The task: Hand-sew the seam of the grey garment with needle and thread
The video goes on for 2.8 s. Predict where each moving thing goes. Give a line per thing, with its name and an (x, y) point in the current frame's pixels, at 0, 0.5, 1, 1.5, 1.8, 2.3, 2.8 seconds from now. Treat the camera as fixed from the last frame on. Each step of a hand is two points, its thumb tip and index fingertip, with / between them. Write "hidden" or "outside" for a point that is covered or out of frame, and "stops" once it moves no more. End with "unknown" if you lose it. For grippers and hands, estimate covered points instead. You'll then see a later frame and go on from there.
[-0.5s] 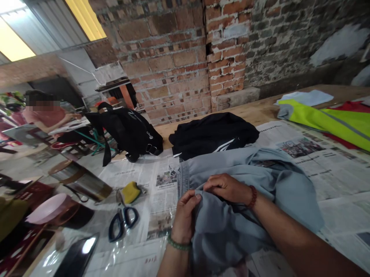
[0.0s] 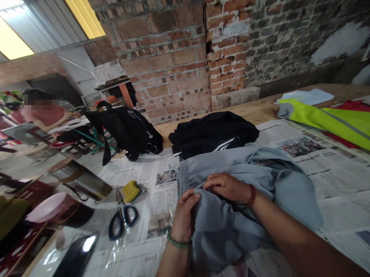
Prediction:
sewing needle with thread: (202, 189) (200, 189) (202, 187) (201, 192) (199, 192) (202, 187) (212, 172)
right hand: (209, 188)/(203, 194) (205, 191)/(201, 197) (207, 191)/(203, 189) (203, 197)/(204, 195) (203, 197)/(199, 197) (203, 188)/(204, 191) (214, 165)/(213, 171)

